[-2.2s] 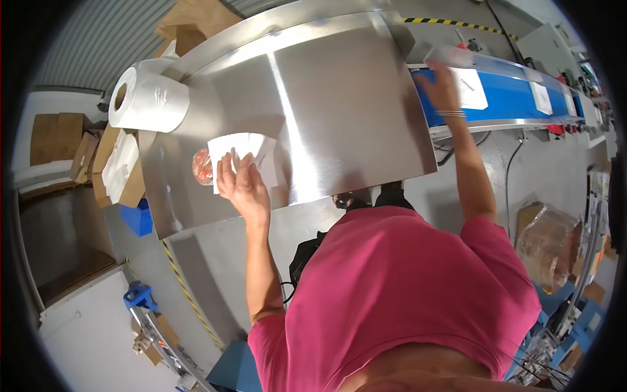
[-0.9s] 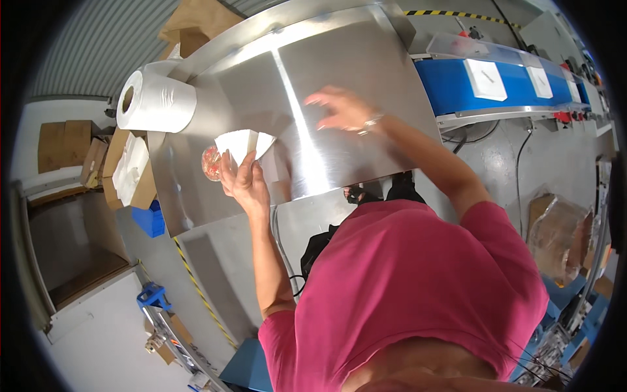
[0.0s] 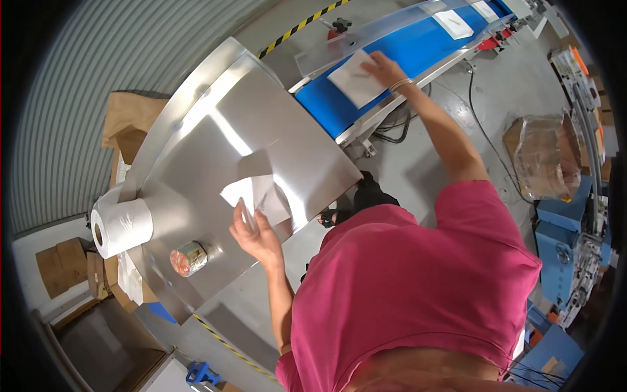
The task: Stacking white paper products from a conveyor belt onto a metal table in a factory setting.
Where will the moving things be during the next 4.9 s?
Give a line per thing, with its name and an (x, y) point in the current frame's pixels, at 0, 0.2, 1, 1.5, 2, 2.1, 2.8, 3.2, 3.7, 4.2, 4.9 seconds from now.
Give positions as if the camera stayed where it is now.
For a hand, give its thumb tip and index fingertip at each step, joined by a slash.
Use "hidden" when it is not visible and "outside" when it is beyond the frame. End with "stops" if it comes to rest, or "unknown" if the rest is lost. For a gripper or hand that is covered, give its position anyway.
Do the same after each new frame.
white napkin bundle: (358, 78) (389, 55) (463, 11) (463, 11) (463, 11) (463, 11) hidden hidden hidden hidden hidden
white napkin bundle: hidden hidden (304, 161) (385, 57) (429, 29) (429, 29) (429, 29) (429, 29) hidden hidden hidden
white napkin bundle: hidden hidden hidden hidden hidden hidden (277, 195) (316, 128) (410, 36) (461, 15) (461, 15)
white napkin bundle: (253, 197) (272, 182) (263, 179) (261, 183) (264, 186) (269, 188) (265, 192) (257, 192) (318, 133) (363, 98) (442, 25)
left hand: (255, 215)/(238, 204) (279, 203)/(265, 190) (278, 198)/(266, 190) (266, 203)/(252, 186) (275, 210)/(269, 193) (278, 212)/(273, 196) (283, 214)/(276, 200) (268, 216)/(262, 208) (300, 177)/(307, 158) (340, 106)/(336, 97) (320, 173)/(316, 161)
right hand: (361, 65)/(367, 59) (388, 47)/(397, 33) (298, 161)/(286, 149) (359, 63)/(362, 42) (289, 181)/(267, 166) (292, 185)/(271, 170) (294, 190)/(282, 179) (319, 115)/(316, 106) (398, 31)/(404, 19) (360, 76)/(353, 78) (428, 84)/(433, 82)

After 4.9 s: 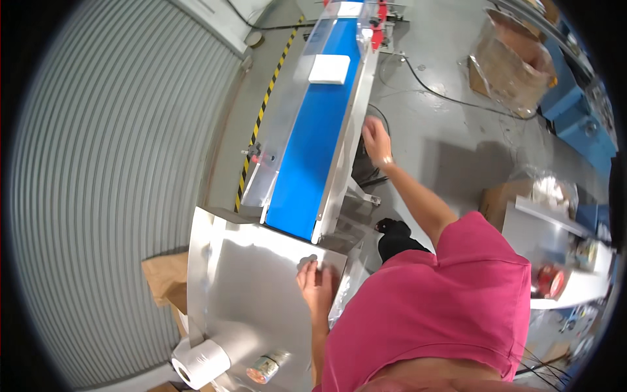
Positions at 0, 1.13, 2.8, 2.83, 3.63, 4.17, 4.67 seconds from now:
left hand: (327, 271)/(318, 264) (441, 266)/(443, 251) (551, 271)/(543, 253) (551, 271)/(543, 253) (550, 273)/(541, 255) (551, 268)/(541, 254) (553, 277)/(551, 254)
right hand: (363, 129)/(366, 122) (507, 301)/(508, 298) (581, 293)/(587, 289) (581, 293)/(587, 289) (583, 293)/(585, 290) (585, 283)/(581, 283) (581, 288)/(583, 273)

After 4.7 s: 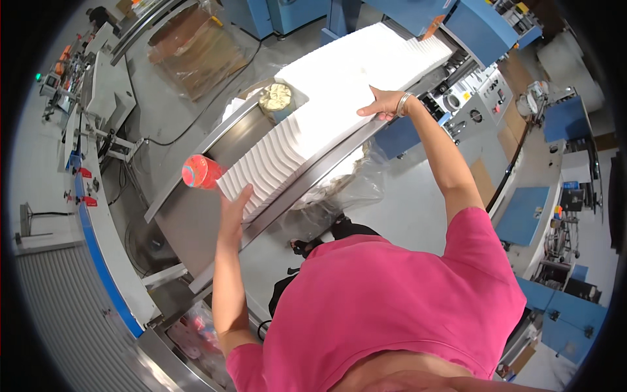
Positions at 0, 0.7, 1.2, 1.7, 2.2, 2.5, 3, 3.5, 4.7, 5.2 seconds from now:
long stack of white napkins: (297, 142) (224, 191) (242, 170) (243, 177) (230, 191) (214, 201) (208, 211) (131, 322) (172, 387) (167, 382)
red can: (202, 172) (202, 172) (187, 172) (330, 112) (342, 105) (342, 105) (342, 105) (342, 105) hidden hidden
left hand: (248, 189)/(235, 173) (191, 246)/(182, 238) (193, 243)/(182, 238) (189, 245)/(180, 238) (179, 248)/(187, 242) (188, 241)/(190, 238) (200, 237)/(184, 228) (159, 335)/(150, 334) (180, 372)/(184, 361) (154, 348)/(160, 332)
right hand: (357, 114)/(364, 92) (275, 156)/(285, 123) (192, 190)/(189, 160) (319, 120)/(340, 93) (278, 109)/(297, 107) (262, 134)/(279, 125) (271, 151)/(271, 135) (135, 237)/(128, 220) outside outside

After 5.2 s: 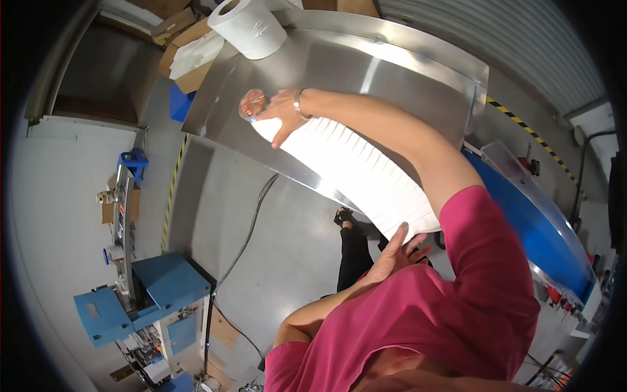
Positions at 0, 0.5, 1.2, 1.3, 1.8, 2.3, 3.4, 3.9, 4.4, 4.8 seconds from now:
long stack of white napkins: (348, 171) (342, 156) (334, 146) stops
white napkin bundle: hidden hidden hidden (506, 242) (513, 252) (507, 227) (583, 285) (583, 285) (583, 285) hidden
white napkin bundle: hidden hidden hidden hidden hidden hidden (499, 198) (583, 283) stops
white napkin bundle: hidden hidden hidden hidden hidden hidden hidden (491, 232) (516, 210) (571, 268)
left hand: (401, 227)/(409, 224) (396, 207)/(409, 203) (409, 201)/(418, 185) (408, 201)/(418, 187) (407, 200)/(417, 190) (405, 195)/(406, 183) (395, 190)/(403, 176) (398, 194)/(405, 183) (389, 185)/(397, 173) (391, 186)/(396, 171)
right hand: (278, 144)/(259, 117) (436, 169)/(422, 136) (422, 195)/(427, 171) (424, 196)/(429, 172) (425, 195)/(430, 173) (461, 182)/(463, 180) (492, 187)/(497, 189) (415, 195)/(416, 172) (497, 189)/(514, 185) (415, 191)/(419, 171)

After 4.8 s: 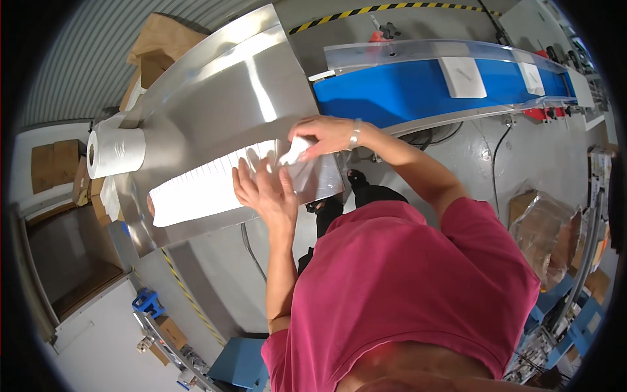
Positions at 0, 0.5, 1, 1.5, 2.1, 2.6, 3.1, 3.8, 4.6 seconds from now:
white napkin bundle: (298, 157) (414, 83) (414, 83) (414, 83) (414, 83) (414, 83) hidden hidden hidden
white napkin bundle: hidden hidden (294, 163) (397, 85) (471, 74) (471, 74) (471, 74) (471, 74) hidden
white napkin bundle: hidden hidden hidden hidden hidden (316, 131) (431, 77) stops
white napkin bundle: hidden hidden hidden hidden hidden hidden hidden (302, 136) (455, 78)
left hand: (277, 173)/(266, 161) (269, 177)/(264, 163) (272, 169)/(263, 166) (264, 174)/(249, 162) (269, 174)/(255, 162) (258, 176)/(245, 166) (256, 178)/(249, 164) (252, 175)/(235, 163) (257, 177)/(248, 165)
right hand: (306, 155)/(295, 137) (352, 101)/(349, 76) (312, 155)/(304, 139) (362, 86)/(366, 65) (280, 156)/(264, 134) (322, 115)/(328, 111) (313, 123)/(303, 101) (312, 116)/(314, 101) (277, 161)/(257, 146)

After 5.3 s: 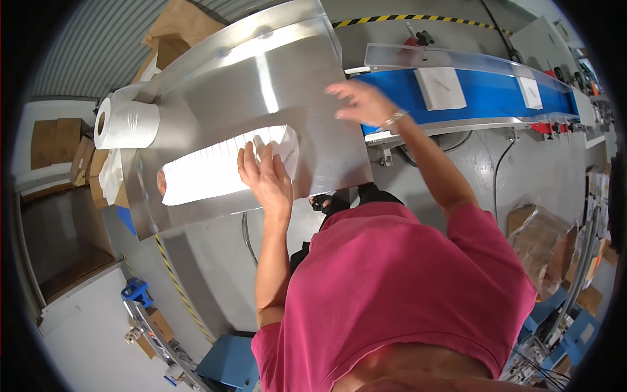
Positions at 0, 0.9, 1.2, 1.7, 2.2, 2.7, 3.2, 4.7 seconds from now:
white napkin bundle: hidden (287, 147) (287, 145) (374, 101) (463, 92) (463, 92) (463, 92) hidden
white napkin bundle: hidden hidden hidden hidden (290, 148) (403, 92) (470, 87) (470, 87)
white napkin bundle: hidden hidden hidden hidden hidden hidden (295, 143) (525, 94)
left hand: (276, 158)/(271, 145) (281, 154)/(275, 138) (282, 155)/(280, 137) (268, 156)/(260, 145) (276, 157)/(272, 143) (261, 160)/(257, 145) (256, 161)/(245, 149) (245, 165)/(238, 152)
right hand: (346, 113)/(337, 89) (296, 142)/(282, 122) (295, 144)/(282, 127) (383, 89)/(392, 92) (299, 146)/(286, 128) (405, 80)/(416, 72) (308, 134)/(307, 124) (392, 88)/(401, 81)

